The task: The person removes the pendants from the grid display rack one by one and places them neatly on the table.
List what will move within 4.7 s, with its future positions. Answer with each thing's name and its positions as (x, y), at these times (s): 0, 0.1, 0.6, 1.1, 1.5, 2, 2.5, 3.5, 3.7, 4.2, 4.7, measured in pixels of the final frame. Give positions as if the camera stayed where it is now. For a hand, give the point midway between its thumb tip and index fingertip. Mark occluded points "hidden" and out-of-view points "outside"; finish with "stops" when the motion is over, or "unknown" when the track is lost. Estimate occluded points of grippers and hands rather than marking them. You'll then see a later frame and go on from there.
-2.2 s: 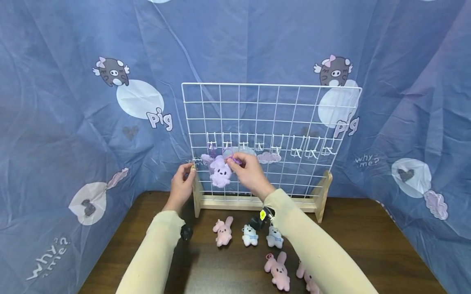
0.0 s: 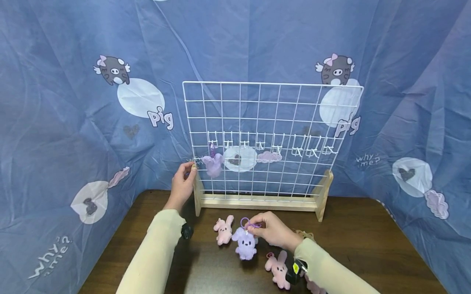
purple plush bunny pendant: (246, 244) (246, 248) (250, 262) (251, 268) stops
right hand: (244, 226) (244, 229) (244, 241) (246, 245) (248, 249) (249, 252) (248, 229) (221, 168) (217, 164) (214, 160) (212, 157)

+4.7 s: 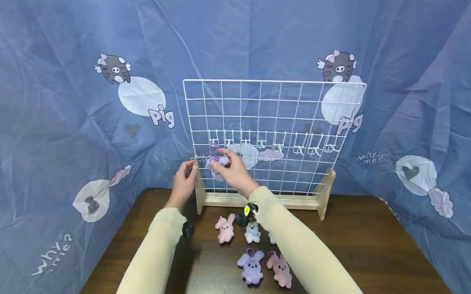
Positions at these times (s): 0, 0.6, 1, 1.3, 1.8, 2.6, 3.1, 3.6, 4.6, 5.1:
purple plush bunny pendant: (216, 165) (214, 172) (214, 174) (216, 176) (211, 182) (214, 203) (217, 219) (214, 234) (217, 260) (216, 264)
right hand: (213, 155) (212, 155) (212, 155) (212, 156) (210, 163) (216, 185) (218, 201) (216, 218) (219, 243) (219, 245)

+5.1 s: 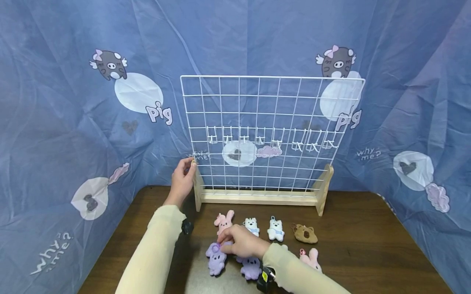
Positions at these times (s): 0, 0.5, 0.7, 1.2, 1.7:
right hand: (218, 242) (217, 244) (217, 243) (218, 241) (230, 231)

